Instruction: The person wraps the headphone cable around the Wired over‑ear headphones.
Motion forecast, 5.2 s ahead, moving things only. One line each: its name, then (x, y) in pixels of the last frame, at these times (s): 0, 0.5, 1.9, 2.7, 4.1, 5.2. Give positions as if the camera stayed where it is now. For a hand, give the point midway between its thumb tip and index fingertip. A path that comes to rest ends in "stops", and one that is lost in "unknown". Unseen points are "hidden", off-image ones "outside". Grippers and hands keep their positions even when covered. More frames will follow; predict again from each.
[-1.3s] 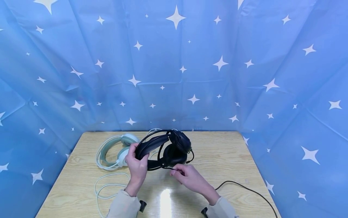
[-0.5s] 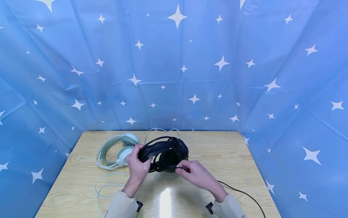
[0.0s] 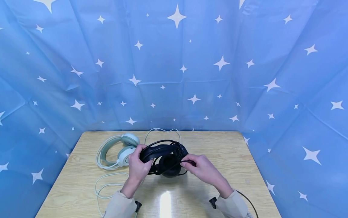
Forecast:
black wired headphones: (165, 158) (167, 162) (169, 169) (170, 176) (175, 170) (173, 154)
left hand: (155, 153) (157, 155) (155, 157) (153, 162) (150, 156) (147, 152)
right hand: (186, 165) (193, 160) (195, 153) (187, 154) unknown

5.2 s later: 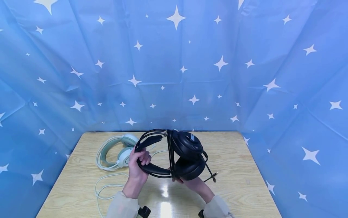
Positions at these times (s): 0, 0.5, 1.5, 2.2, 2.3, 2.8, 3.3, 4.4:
black wired headphones: (173, 154) (170, 150) (164, 147) (163, 149) (163, 150) (165, 152) (167, 158) (168, 167)
left hand: (147, 152) (145, 149) (145, 149) (148, 151) (148, 151) (151, 152) (157, 155) (159, 159)
right hand: (176, 173) (172, 177) (174, 179) (178, 176) (179, 176) (180, 174) (182, 173) (192, 165)

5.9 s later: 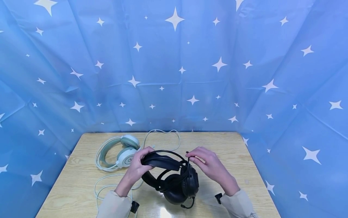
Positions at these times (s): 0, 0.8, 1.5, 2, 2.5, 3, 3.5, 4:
black wired headphones: (172, 176) (173, 174) (172, 171) (174, 170) (173, 169) (181, 160) (198, 154) (206, 150)
left hand: (159, 162) (162, 156) (167, 154) (171, 151) (172, 148) (165, 144) (158, 155) (155, 160)
right hand: (192, 159) (189, 157) (186, 158) (190, 158) (190, 158) (200, 151) (216, 147) (222, 144)

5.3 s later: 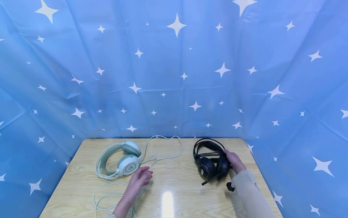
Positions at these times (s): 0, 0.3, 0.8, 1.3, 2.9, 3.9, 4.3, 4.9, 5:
mint green wired headphones: (119, 160) (119, 160) (119, 160) (119, 160) (119, 160) (119, 158) (121, 153) (132, 152) (135, 155)
left hand: (153, 171) (152, 171) (148, 168) (129, 160) (102, 170) (108, 159) (106, 151) (122, 141) (126, 142)
right hand: (229, 153) (230, 153) (239, 156) (238, 158) (220, 162) (220, 163) (220, 164) (214, 166) (212, 166)

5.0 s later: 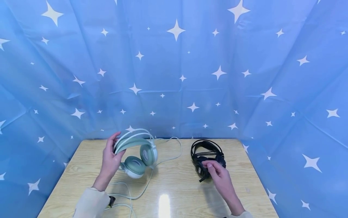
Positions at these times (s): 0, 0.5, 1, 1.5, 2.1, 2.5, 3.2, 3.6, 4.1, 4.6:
mint green wired headphones: (135, 153) (154, 165) (166, 170) (169, 171) (168, 176) (167, 176) (170, 175) (168, 176) (164, 169) (160, 167)
left hand: (127, 141) (152, 151) (163, 152) (168, 156) (169, 158) (164, 161) (166, 164) (166, 163) (155, 155) (145, 150)
right hand: (210, 164) (199, 161) (181, 158) (182, 157) (180, 159) (179, 159) (176, 163) (180, 162) (196, 158) (195, 159)

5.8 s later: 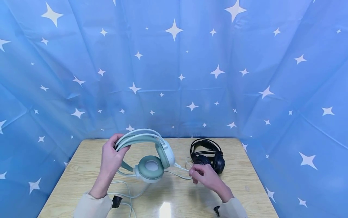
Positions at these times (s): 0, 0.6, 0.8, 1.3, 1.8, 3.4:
mint green wired headphones: (146, 155) (138, 152) (139, 152) (147, 159) (153, 168) (156, 181)
left hand: (134, 142) (124, 140) (125, 141) (137, 145) (146, 153) (144, 162)
right hand: (194, 175) (195, 176) (189, 176) (181, 180) (181, 179) (182, 172)

